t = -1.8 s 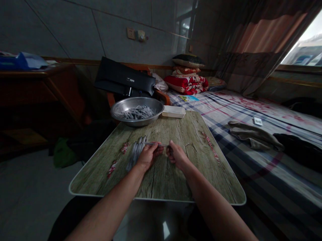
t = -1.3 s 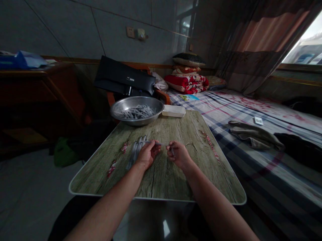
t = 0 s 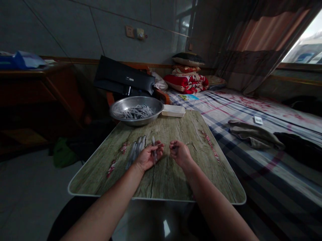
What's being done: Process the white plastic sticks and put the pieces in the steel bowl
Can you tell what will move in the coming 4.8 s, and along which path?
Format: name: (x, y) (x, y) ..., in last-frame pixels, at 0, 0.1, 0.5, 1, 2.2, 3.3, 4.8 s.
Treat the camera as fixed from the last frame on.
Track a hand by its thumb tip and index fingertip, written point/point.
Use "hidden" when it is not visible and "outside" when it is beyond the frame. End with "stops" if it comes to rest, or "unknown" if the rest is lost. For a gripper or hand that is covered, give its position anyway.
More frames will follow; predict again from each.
white plastic stick: hidden hidden hidden hidden hidden (156, 143) (163, 137)
left hand: (157, 147)/(159, 143) (159, 149)/(162, 144) (162, 149)/(165, 147) (161, 149)/(163, 146) (144, 96)/(148, 97) (155, 148)/(156, 145) (166, 136)/(167, 144)
right hand: (173, 144)/(172, 143) (176, 140)/(175, 142) (173, 138)/(164, 144) (172, 139)/(159, 140) (178, 136)/(173, 138) (168, 144)/(167, 144) unknown

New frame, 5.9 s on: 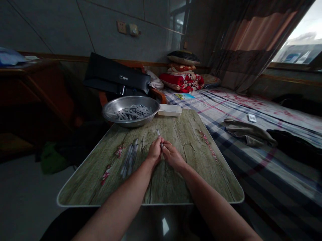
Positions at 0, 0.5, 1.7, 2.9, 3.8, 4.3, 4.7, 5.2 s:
white plastic stick: (160, 138) (164, 146) (162, 139) (162, 139) (161, 138) (160, 139) (153, 138) (152, 138)
thin dark inner rod: hidden hidden hidden hidden hidden hidden (162, 140) (167, 132)
left hand: (161, 134)/(162, 142) (168, 141)/(169, 139) (164, 135)/(164, 138) (164, 135)/(164, 138) (159, 135)/(161, 137) (161, 136)/(162, 137) (150, 135)/(153, 134) (155, 139)/(154, 135)
right hand: (161, 145)/(159, 151) (175, 141)/(175, 143) (173, 138)/(173, 145) (172, 141)/(173, 142) (170, 143)/(173, 143) (168, 142)/(171, 146) (174, 143)/(178, 147) (180, 141)/(183, 146)

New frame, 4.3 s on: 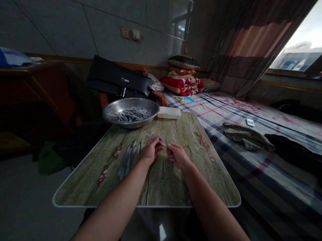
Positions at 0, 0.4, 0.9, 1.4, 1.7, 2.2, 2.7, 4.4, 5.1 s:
white plastic stick: (158, 141) (151, 140) (150, 139) (158, 146) (165, 151) (165, 153) (161, 150) hidden hidden
white plastic stick: hidden hidden hidden hidden hidden hidden hidden (140, 148) (159, 140)
thin dark inner rod: hidden (160, 142) (166, 135) hidden hidden hidden hidden hidden hidden
left hand: (159, 138)/(160, 139) (149, 137)/(151, 136) (153, 141)/(153, 137) (162, 144)/(162, 140) (166, 145)/(169, 143) (165, 146)/(167, 144) (164, 146)/(164, 142) (139, 158)/(144, 154) (163, 139)/(161, 140)
right hand: (167, 144)/(169, 149) (172, 146)/(176, 150) (178, 143)/(181, 149) (175, 147)/(174, 143) (173, 149)/(173, 142) (177, 137)/(167, 141) (180, 138)/(178, 138) (171, 145)/(170, 142) (167, 142)/(165, 147)

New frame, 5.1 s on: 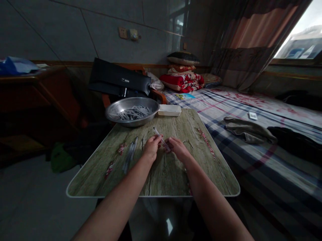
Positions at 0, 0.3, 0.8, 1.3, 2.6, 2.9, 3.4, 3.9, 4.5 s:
left hand: (163, 135)/(162, 136) (167, 137)/(168, 140) (163, 135)/(164, 139) (162, 141)/(165, 137) stops
right hand: (167, 138)/(165, 143) (163, 142)/(163, 143) (162, 142)/(161, 145) (175, 136)/(174, 139) (170, 136)/(172, 143) (171, 136)/(171, 143) (170, 137)/(172, 143) (168, 139)/(171, 140) (171, 136)/(170, 141)

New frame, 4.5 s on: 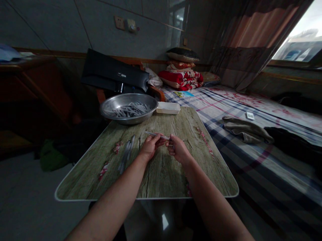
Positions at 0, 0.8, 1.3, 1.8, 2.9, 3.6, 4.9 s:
white plastic stick: (158, 135) (152, 138) (158, 137) (161, 144) (153, 133) hidden hidden
left hand: (161, 134)/(162, 136) (150, 133)/(152, 131) (160, 139)/(163, 134) (162, 140)/(166, 138) (153, 128)/(152, 124) (135, 130)/(134, 129) (170, 142)/(170, 139)
right hand: (170, 135)/(169, 140) (164, 145)/(169, 149) (163, 142)/(165, 147) (172, 144)/(172, 138) (176, 136)/(176, 135) (174, 138)/(174, 136) (169, 136)/(168, 139)

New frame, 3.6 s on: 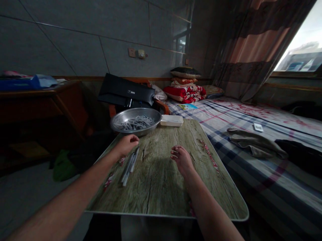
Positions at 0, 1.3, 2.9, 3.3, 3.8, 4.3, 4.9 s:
white plastic stick: hidden (177, 145) (163, 146) (159, 148) (160, 157) (165, 147) (163, 147)
left hand: (139, 143)/(139, 141) (172, 155)/(172, 151) (166, 145)/(166, 150) (157, 141)/(159, 146) (167, 151)/(168, 149) (167, 149)/(168, 146) (164, 144)/(164, 146)

